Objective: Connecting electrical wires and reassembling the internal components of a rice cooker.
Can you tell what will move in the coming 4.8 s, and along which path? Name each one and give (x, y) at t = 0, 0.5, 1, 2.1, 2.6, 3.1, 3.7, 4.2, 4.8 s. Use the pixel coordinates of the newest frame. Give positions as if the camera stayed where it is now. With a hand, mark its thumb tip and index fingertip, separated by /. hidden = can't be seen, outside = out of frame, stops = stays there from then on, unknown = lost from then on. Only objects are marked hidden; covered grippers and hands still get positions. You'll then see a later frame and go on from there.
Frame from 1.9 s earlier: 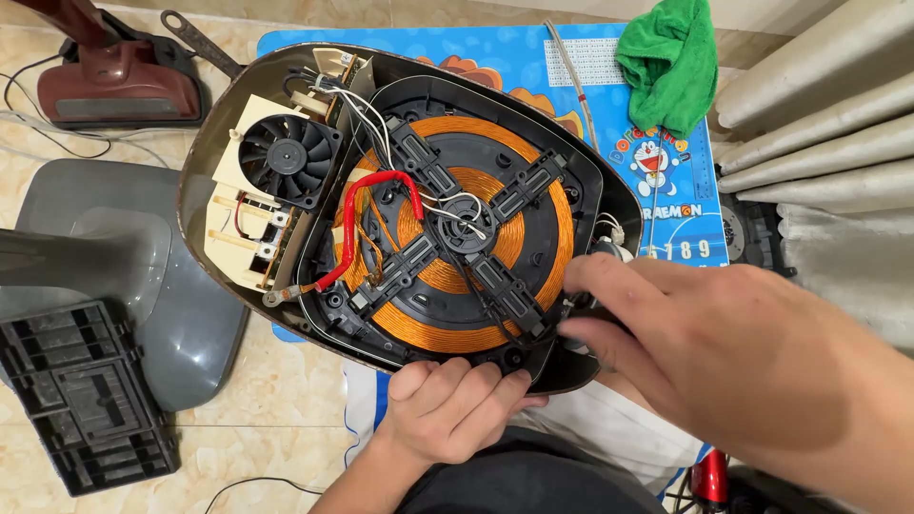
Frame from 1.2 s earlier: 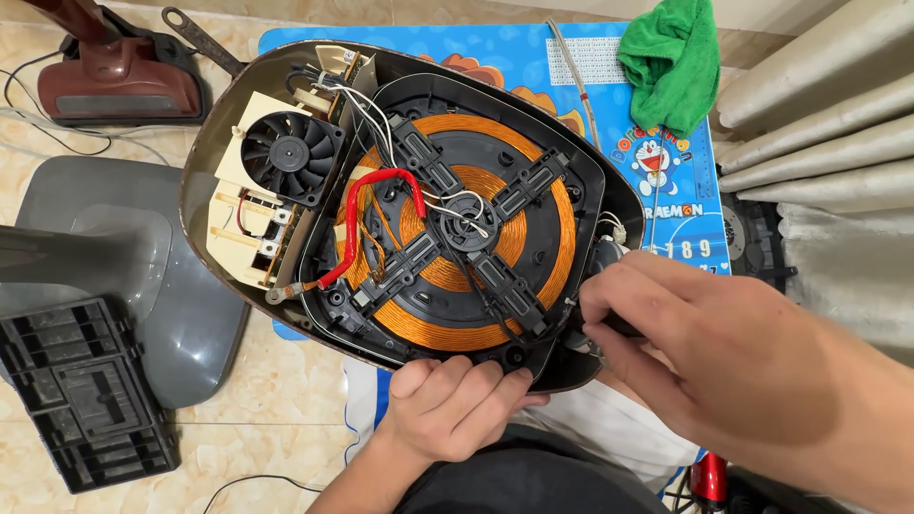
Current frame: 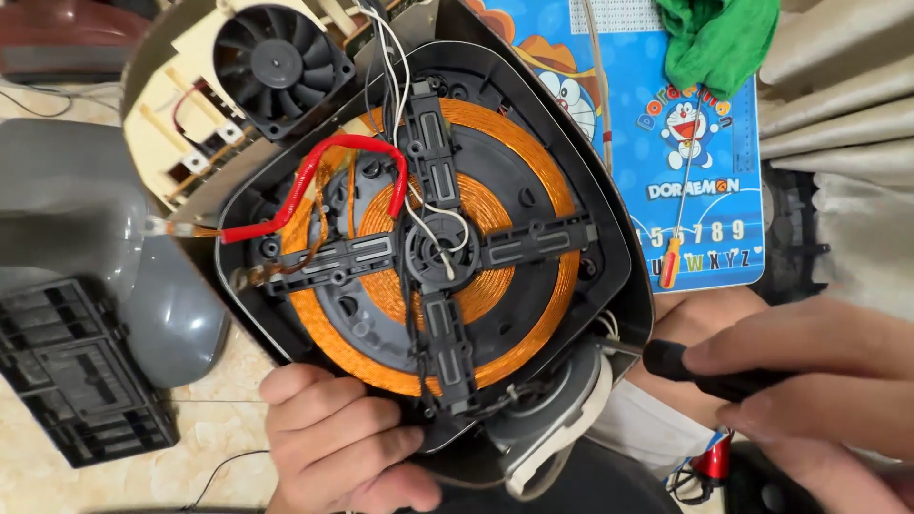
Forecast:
opened rice cooker with copper coil: (400, 221) (412, 261) (417, 266) (426, 258) (415, 246) (410, 227) (418, 252) (419, 421) (408, 449)
black-handled screwdriver: (707, 371) (733, 432) (746, 461) (696, 437) (619, 410) hidden hidden hidden (564, 474)
left hand: (452, 487)/(420, 432) (393, 468)/(377, 470) (400, 464)/(381, 471) (401, 456)/(383, 471) (383, 438)/(376, 444) (368, 419)/(362, 434) (396, 447)/(376, 481) outside/(654, 418) (571, 513)/(678, 454)

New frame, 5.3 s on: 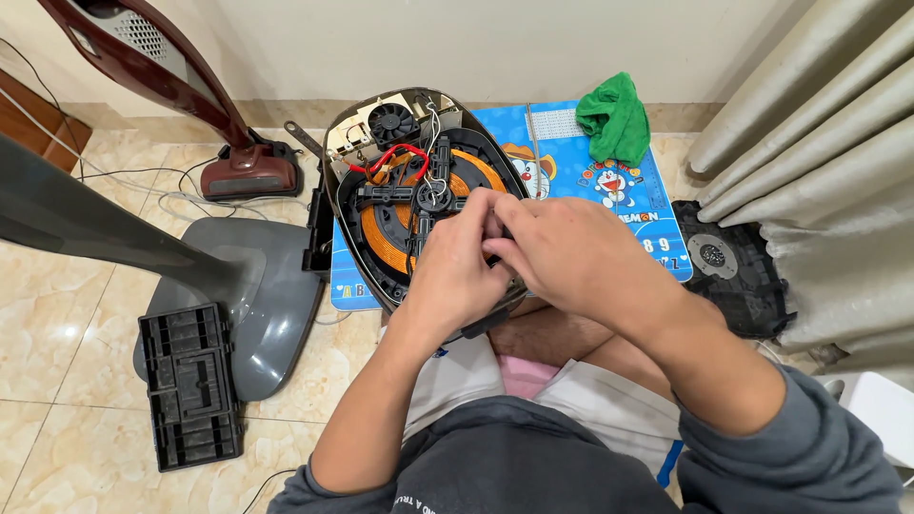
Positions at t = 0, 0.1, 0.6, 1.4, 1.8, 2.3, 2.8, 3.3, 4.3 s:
left hand: (504, 257)/(510, 217) (508, 257)/(513, 206) (503, 257)/(518, 205) (498, 270)/(519, 209) (502, 273)/(516, 210) (492, 269)/(510, 195) (497, 267)/(512, 188) (496, 261)/(506, 185) (500, 276)/(516, 195)
right hand: (496, 245)/(509, 231) (496, 242)/(504, 229) (490, 251)/(501, 233) (486, 262)/(493, 240) (490, 262)/(497, 246) (494, 258)/(495, 247) (499, 254)/(498, 247) (494, 250)/(497, 237) (491, 260)/(497, 250)

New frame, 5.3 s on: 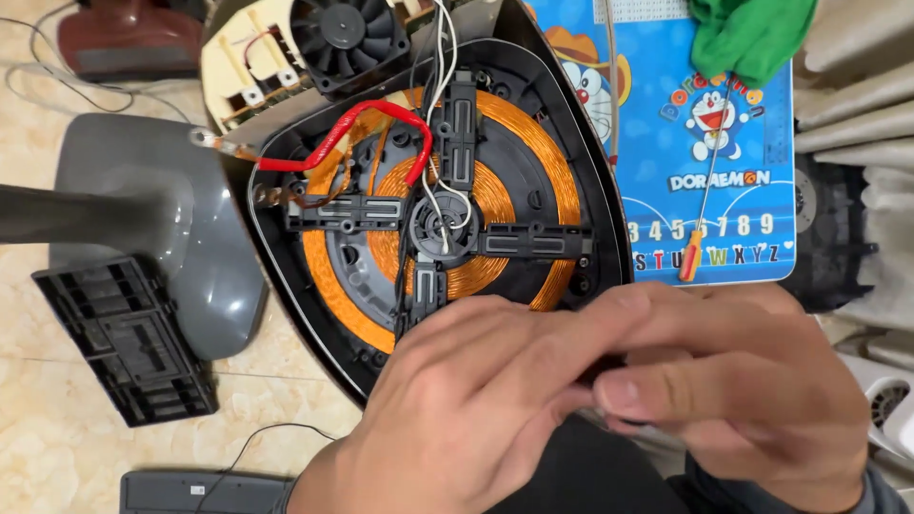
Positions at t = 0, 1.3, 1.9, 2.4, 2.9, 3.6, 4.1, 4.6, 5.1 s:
opened rice cooker with copper coil: (426, 200) (431, 230) (436, 231) (437, 234) (431, 233) (432, 232) (435, 232) (437, 228) (435, 241)
black-handled screwdriver: (600, 374) (714, 434) (704, 428) (703, 427) (696, 419) (692, 419) (681, 412) (798, 463) (737, 247)
left hand: (590, 402)/(624, 298) (537, 381)/(498, 358) (540, 380)/(502, 360) (538, 378)/(502, 362) (534, 378)/(497, 361) (534, 375)/(495, 361) (534, 368)/(497, 363) (536, 374)/(500, 360) (495, 387)/(477, 380)
right hand: (622, 412)/(603, 373) (774, 477)/(800, 411) (745, 465)/(774, 418) (734, 473)/(774, 405) (716, 459)/(746, 397) (702, 442)/(726, 387) (699, 446)/(706, 384) (820, 427)/(811, 434) (746, 268)/(821, 296)

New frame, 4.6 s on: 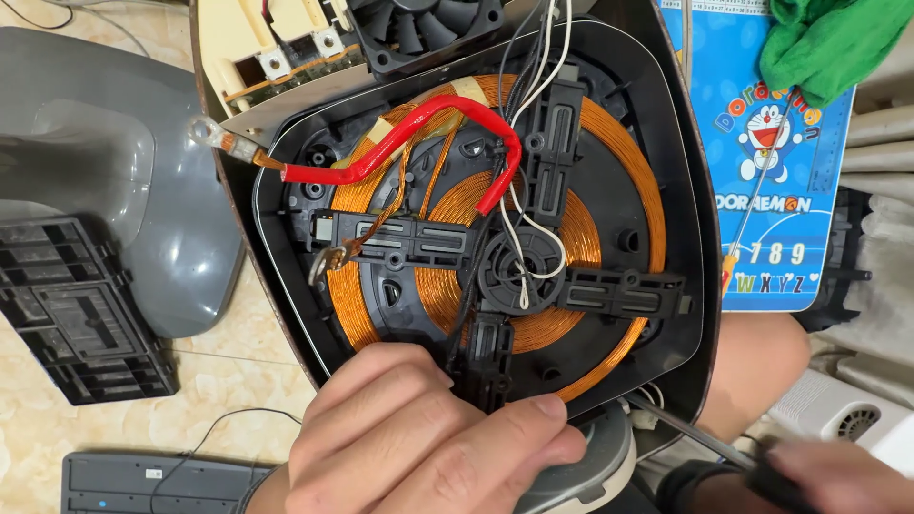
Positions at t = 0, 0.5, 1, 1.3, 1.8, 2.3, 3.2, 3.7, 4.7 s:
opened rice cooker with copper coil: (481, 226) (485, 245) (580, 306) (627, 406) (526, 370) (484, 253) (483, 262) (480, 280) (476, 285)
black-handled screwdriver: (757, 471) (794, 279) (747, 263) (774, 298) hidden hidden (836, 500) stops
left hand: (587, 419)/(556, 407) (536, 430)/(520, 424) (555, 430)/(554, 436) (583, 487)/(588, 486) (331, 389)/(286, 360) (302, 218)/(245, 215) (280, 213)/(248, 233) (277, 219)/(253, 249) (498, 451)/(465, 456)
right hand: (785, 442)/(777, 448) (783, 297)/(865, 340) (699, 287)/(713, 282) (721, 314)/(728, 306) (768, 398)/(747, 375) (684, 303)/(670, 303) (689, 326)/(692, 321) (698, 357)/(680, 338) (683, 360)/(691, 344)

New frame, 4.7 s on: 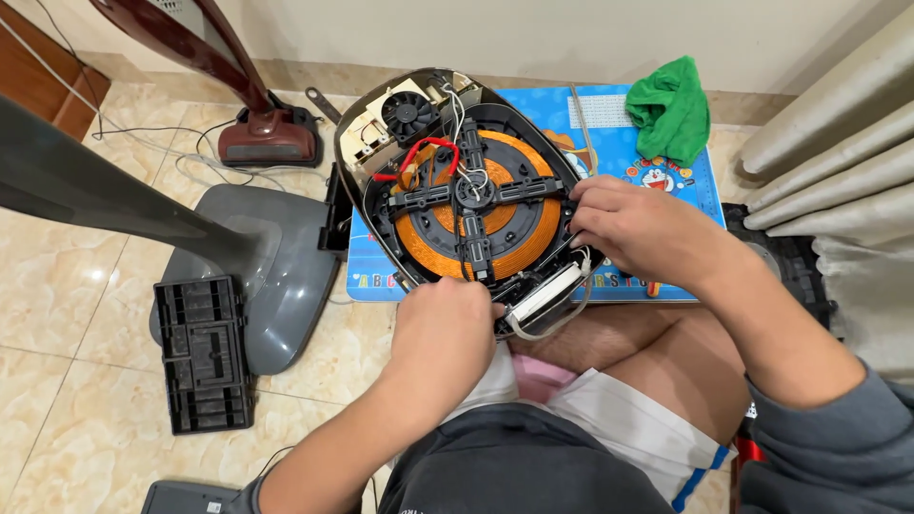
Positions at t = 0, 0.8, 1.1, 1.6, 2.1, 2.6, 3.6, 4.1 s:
left hand: (490, 308)/(472, 320) (489, 296)/(478, 305) (484, 291)/(475, 300) (496, 293)/(490, 300) stops
right hand: (574, 231)/(578, 225) (581, 242)/(584, 235) (583, 244)/(582, 234) (545, 316)/(550, 277) (557, 307)/(550, 280) (599, 228)/(587, 201) (584, 230)/(584, 226) (596, 213)/(592, 219)

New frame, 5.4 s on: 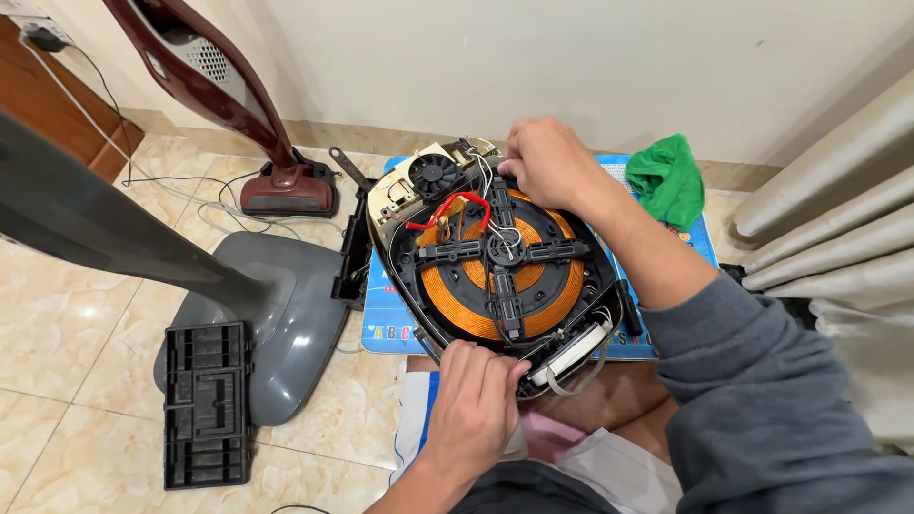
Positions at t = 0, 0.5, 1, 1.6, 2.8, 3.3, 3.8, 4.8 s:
left hand: (523, 361)/(518, 365) (522, 365)/(519, 369) (524, 365)/(521, 366) (474, 342)/(442, 323) (411, 242)/(410, 223) stops
right hand: (510, 166)/(521, 172) (512, 170)/(519, 174) (513, 169)/(526, 171) (527, 163)/(534, 172) (614, 337)/(600, 314) (633, 339)/(601, 329) (611, 337)/(598, 325) (567, 398)/(572, 369)

